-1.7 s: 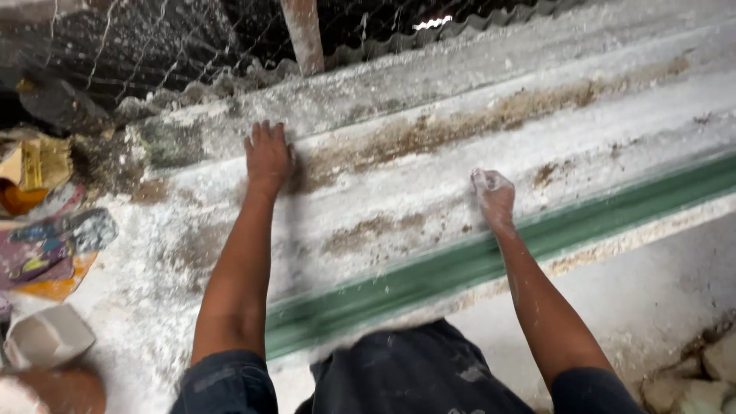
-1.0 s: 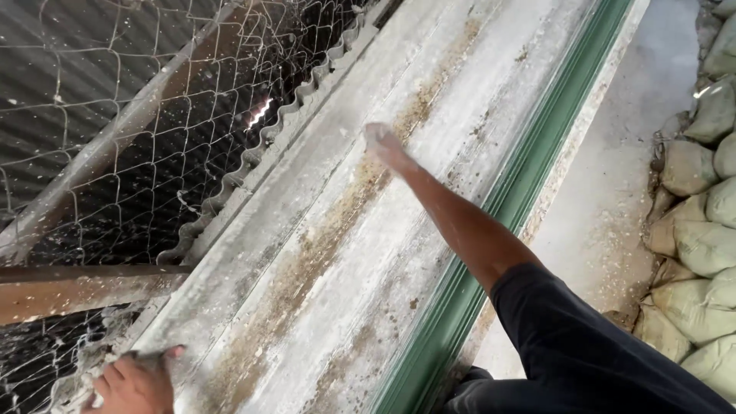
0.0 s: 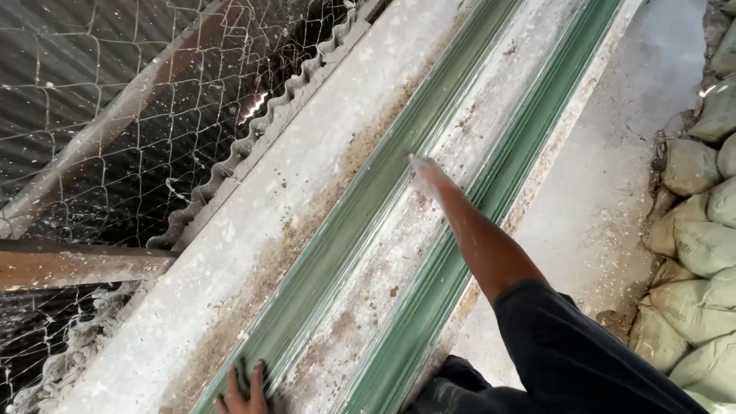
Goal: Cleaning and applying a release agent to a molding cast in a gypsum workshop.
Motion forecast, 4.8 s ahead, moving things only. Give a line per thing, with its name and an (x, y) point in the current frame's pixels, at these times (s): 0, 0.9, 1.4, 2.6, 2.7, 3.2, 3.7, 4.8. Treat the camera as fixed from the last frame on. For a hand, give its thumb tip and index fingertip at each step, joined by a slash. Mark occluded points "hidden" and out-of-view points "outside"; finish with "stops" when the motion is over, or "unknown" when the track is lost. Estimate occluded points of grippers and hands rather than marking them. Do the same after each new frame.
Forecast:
long olive-green cornice mold: (362, 201) (261, 306) (258, 407) outside stops
wide yellow paintbrush: outside outside hidden outside outside outside outside (594, 244)
left hand: (278, 391)/(255, 364) (257, 374)/(193, 360) outside outside outside outside outside (563, 252)/(576, 238)
right hand: (408, 178)/(411, 155) (404, 160)/(409, 165) (366, 224)/(361, 217) outside outside outside outside (565, 282)/(557, 277)

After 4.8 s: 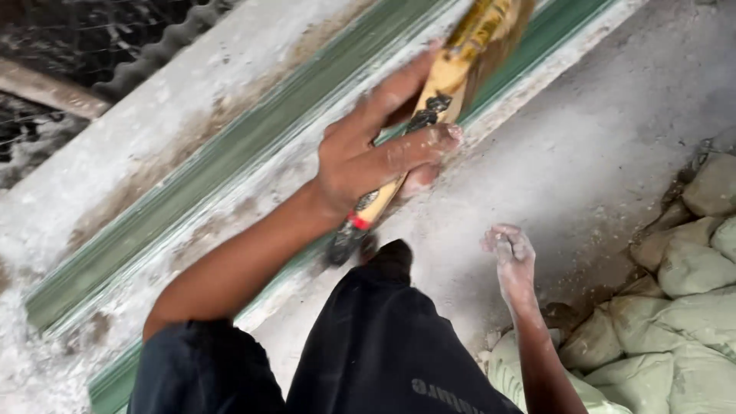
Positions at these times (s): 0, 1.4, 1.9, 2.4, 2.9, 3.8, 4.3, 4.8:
wide yellow paintbrush: (437, 103) outside outside outside outside (109, 150) outside (4, 319)
left hand: (444, 147)/(452, 121) outside outside outside outside (173, 152)/(139, 130) (18, 265)/outside (52, 295)/(83, 269)
right hand: (499, 237)/(494, 229) outside outside outside outside/(571, 1) (326, 204)/(322, 202) (309, 187)/(313, 166) (364, 225)/(380, 211)

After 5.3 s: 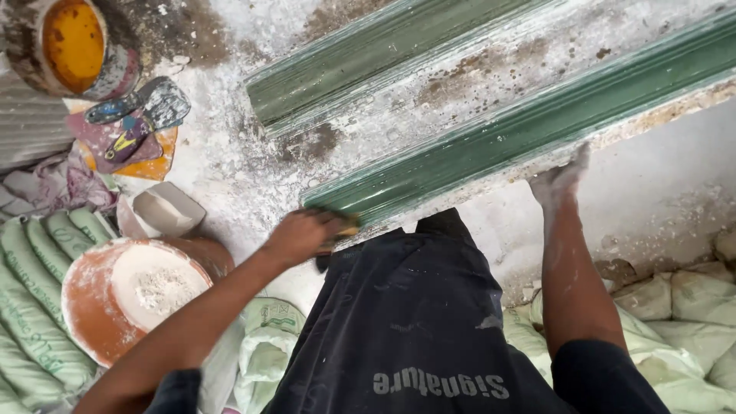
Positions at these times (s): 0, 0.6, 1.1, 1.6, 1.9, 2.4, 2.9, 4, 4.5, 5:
wide yellow paintbrush: (336, 230) (522, 131) (714, 47) outside outside outside outside outside outside outside
left hand: (331, 241)/(341, 221) (526, 139)/(516, 133) (710, 62)/(697, 53) outside outside outside outside outside outside outside
right hand: (589, 144)/(561, 132) (571, 141)/(545, 143) (728, 79)/outside outside outside outside outside outside outside outside

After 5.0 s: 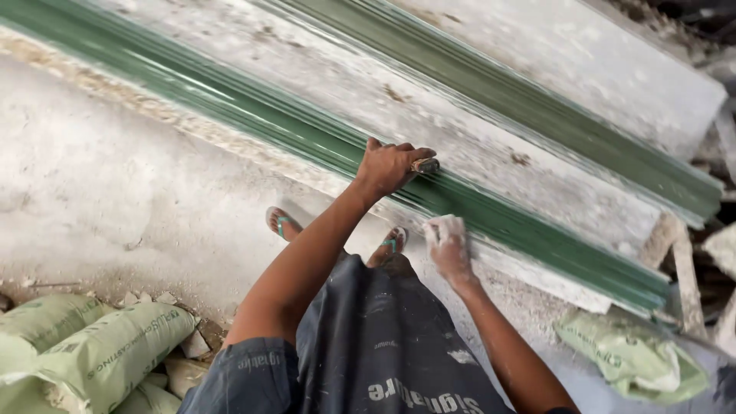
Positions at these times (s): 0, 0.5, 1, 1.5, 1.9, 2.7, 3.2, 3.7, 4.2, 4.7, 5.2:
wide yellow paintbrush: (421, 166) (239, 77) outside outside outside outside outside outside (205, 30) (359, 134) (399, 138)
dark-handled putty scraper: hidden hidden hidden hidden outside outside outside (104, 100) (250, 148) (378, 194) (388, 179)
left hand: (418, 171)/(429, 152) (236, 79)/(248, 62) outside outside outside outside outside outside (216, 52)/(226, 45) (361, 150)/(366, 132) (404, 154)/(406, 144)
right hand: (428, 227)/(431, 225) (250, 157)/(265, 152) (19, 68)/(41, 72) outside outside outside outside (77, 78)/(93, 86) (263, 144)/(256, 148) (400, 198)/(389, 197) (410, 184)/(399, 185)

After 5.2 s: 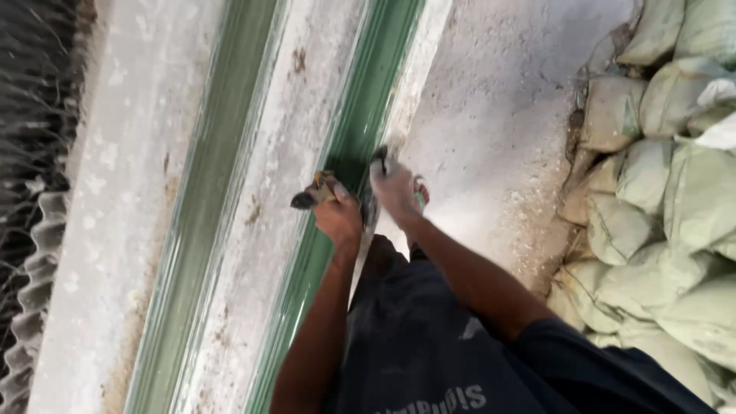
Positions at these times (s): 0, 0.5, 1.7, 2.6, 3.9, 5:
wide yellow paintbrush: (321, 191) (321, 177) (319, 173) (321, 174) (320, 177) (317, 182)
dark-handled putty scraper: (376, 184) (384, 182) (380, 156) (385, 147) (385, 141) (451, 90)
left hand: (338, 182)/(327, 179) (340, 171)/(332, 166) (339, 167)/(333, 163) (338, 166)/(329, 164) (335, 169)/(326, 165) (334, 171)/(314, 160)
right hand: (375, 159)/(380, 170) (388, 154)/(393, 171) (380, 130)/(383, 144) (388, 121)/(388, 136) (386, 113)/(383, 129) (451, 62)/(446, 69)

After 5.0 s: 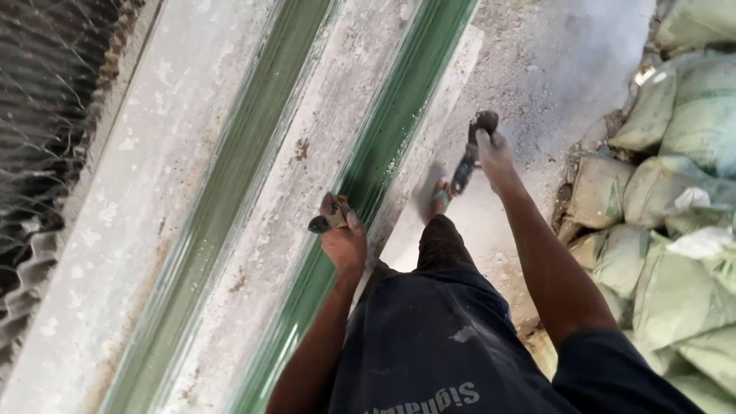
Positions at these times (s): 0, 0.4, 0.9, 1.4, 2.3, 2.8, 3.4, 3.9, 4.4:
wide yellow paintbrush: (331, 216) (374, 215) (371, 262) (406, 137) (434, 209) outside outside (578, 266) outside
dark-handled putty scraper: (474, 152) (538, 119) (579, 57) outside outside outside outside (563, 122) (525, 344)
left hand: (350, 210)/(333, 195) (389, 199)/(368, 188) (370, 253)/(357, 248) (413, 131)/(404, 129) (419, 209)/(422, 187) outside outside (562, 276)/(542, 262) outside
right hand: (481, 131)/(475, 133) (511, 116)/(515, 100) (549, 51)/(544, 47) outside outside outside outside (553, 141)/(527, 138) (535, 356)/(527, 348)

